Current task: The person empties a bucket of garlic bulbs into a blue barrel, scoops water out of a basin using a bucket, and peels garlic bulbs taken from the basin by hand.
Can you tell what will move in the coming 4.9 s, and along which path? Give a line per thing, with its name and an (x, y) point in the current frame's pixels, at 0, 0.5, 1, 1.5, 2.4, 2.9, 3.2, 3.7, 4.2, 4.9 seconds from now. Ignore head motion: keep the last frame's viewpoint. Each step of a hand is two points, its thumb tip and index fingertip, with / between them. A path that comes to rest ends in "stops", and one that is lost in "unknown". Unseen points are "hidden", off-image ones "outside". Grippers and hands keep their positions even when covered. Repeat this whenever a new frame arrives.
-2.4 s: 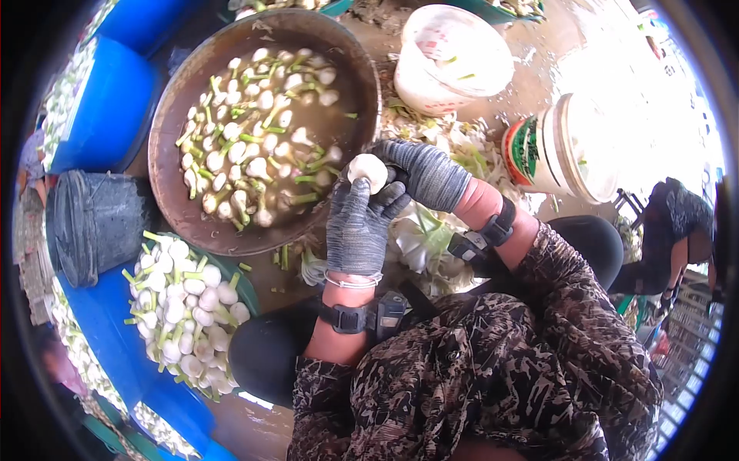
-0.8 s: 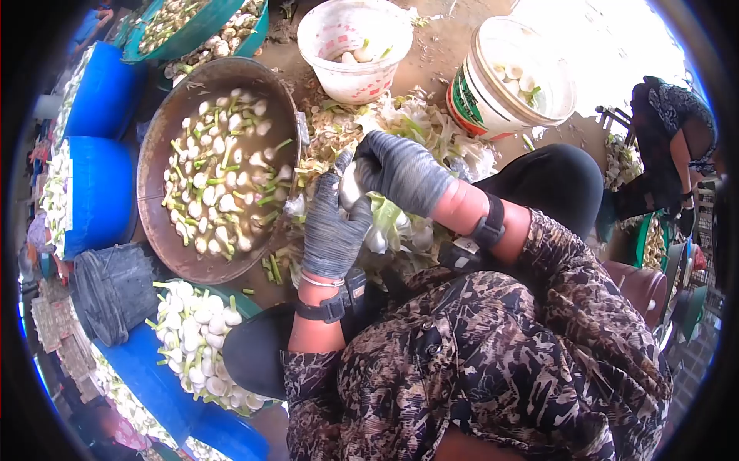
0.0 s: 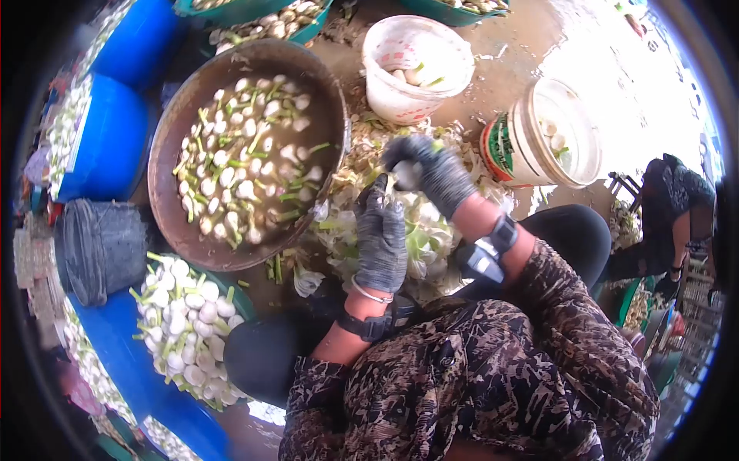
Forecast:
white garlic bulb with green stem: hidden hidden (289, 156) (358, 193) (366, 202) (398, 215) (402, 211) (372, 196) (575, 75) hidden
left hand: (396, 202)/(385, 176) (338, 200)/(342, 186) (283, 203)/(288, 192) (363, 195)/(351, 176) (357, 204)/(368, 180) (414, 223)/(410, 195) (408, 211)/(405, 180) (364, 181)/(375, 177) (367, 192)/(372, 178) (296, 200)/(279, 192)
right hand: (409, 131)/(389, 150) (335, 119)/(332, 113) (305, 154)/(303, 147) (388, 181)/(390, 175) (439, 157)/(443, 153) (411, 204)/(414, 195) (421, 187)/(423, 179) (421, 236)/(422, 211) (559, 71)/(569, 71) (304, 169)/(304, 168)

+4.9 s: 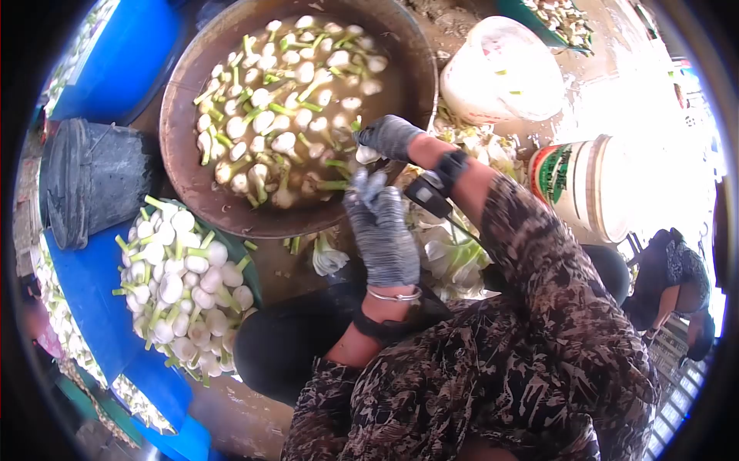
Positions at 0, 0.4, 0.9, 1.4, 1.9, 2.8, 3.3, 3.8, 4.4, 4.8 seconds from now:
white garlic bulb with green stem: (366, 153) (448, 189) (504, 217) (500, 217) (509, 219) (506, 230) (478, 218) (495, 219) (515, 212) (515, 225)
left hand: (391, 188)/(362, 168) (459, 191)/(447, 170) (510, 222)/(504, 190) (502, 220)/(496, 198) (509, 226)/(507, 192) (506, 237)/(524, 206) (472, 189)/(491, 197) (448, 179)/(463, 185) (526, 222)/(516, 199) (528, 233)/(518, 203)
right hand: (369, 140)/(365, 138) (474, 163)/(476, 157) (528, 206)/(530, 204) (528, 222)/(537, 219) (556, 182)/(558, 181) (522, 236)/(524, 227) (495, 274)/(492, 252) (528, 242)/(513, 248) (525, 222)/(523, 213) (532, 238)/(535, 227)

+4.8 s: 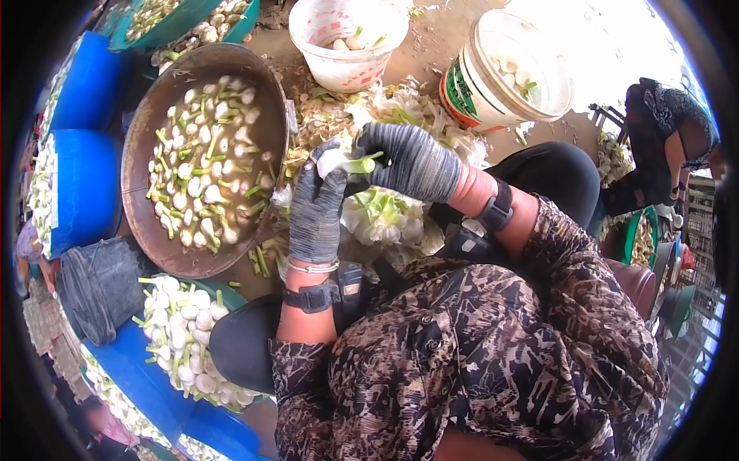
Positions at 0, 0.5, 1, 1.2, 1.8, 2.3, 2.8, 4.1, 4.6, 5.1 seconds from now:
white garlic bulb with green stem: (334, 164) (357, 172) (364, 167) (354, 174) (352, 156) (493, 48) hidden hidden hidden hidden
white garlic bulb with green stem: hidden hidden hidden hidden hidden hidden hidden (324, 155) (313, 157) (342, 165)
left hand: (340, 163)/(335, 142) (354, 174)/(363, 151) (354, 167)/(373, 156) (310, 166)/(332, 159) (357, 153)/(351, 134) (347, 164)/(322, 141) (250, 186)/(247, 173) (337, 161)/(318, 141) (319, 155)/(321, 133) (354, 169)/(347, 140)
right hand: (360, 165)/(364, 152) (375, 148)/(377, 142) (391, 134)/(392, 143) (376, 139)/(363, 147) (409, 102)/(385, 117) (492, 36)/(487, 22) (234, 148)/(255, 146) (352, 138)/(358, 134) (340, 152)/(341, 139) (354, 152)/(363, 149)

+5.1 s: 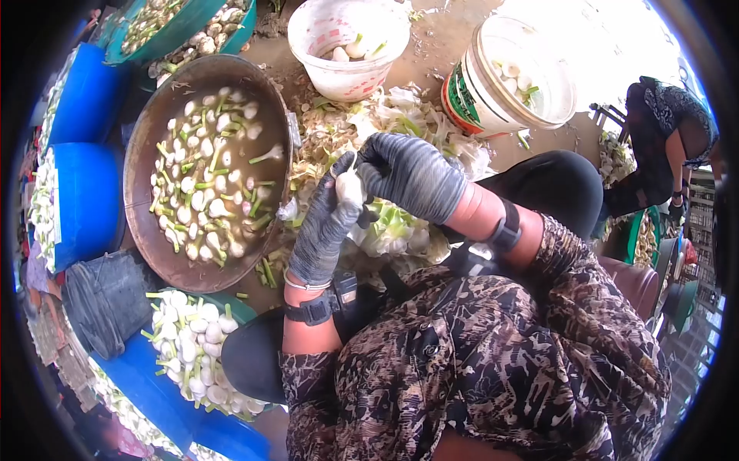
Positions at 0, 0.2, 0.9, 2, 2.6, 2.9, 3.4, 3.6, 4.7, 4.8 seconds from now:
white garlic bulb with green stem: (275, 152) (275, 152) (275, 152) hidden (283, 182) (318, 176) (340, 173) (329, 184) (355, 191) (352, 190)
left hand: (363, 194)/(354, 160) (366, 191)/(356, 164) (345, 189)/(339, 166) (254, 209)/(248, 191) (271, 189)/(266, 171) (327, 175)/(313, 159) (338, 184)/(327, 155) (324, 195)/(327, 154) (378, 198)/(364, 167) (377, 197)/(355, 164)
right hand: (362, 175)/(370, 169) (368, 173)/(377, 168) (360, 162)/(363, 164) (239, 159)/(247, 147) (271, 158)/(278, 161) (339, 157)/(339, 146) (392, 110)/(396, 111) (384, 117)/(381, 99) (380, 176)/(372, 164) (381, 179)/(376, 168)

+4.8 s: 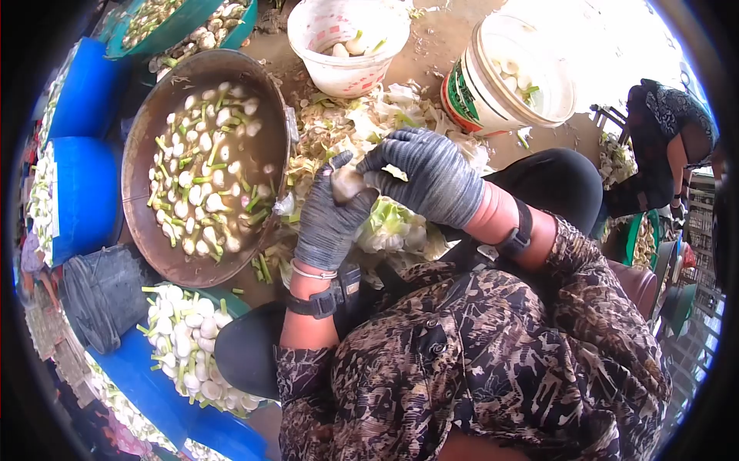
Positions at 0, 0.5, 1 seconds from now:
left hand: (373, 191)/(351, 158) (369, 187)/(347, 157) (358, 191)/(335, 154)
right hand: (377, 172)/(372, 161) (375, 172)/(383, 166) (394, 122)/(389, 101)

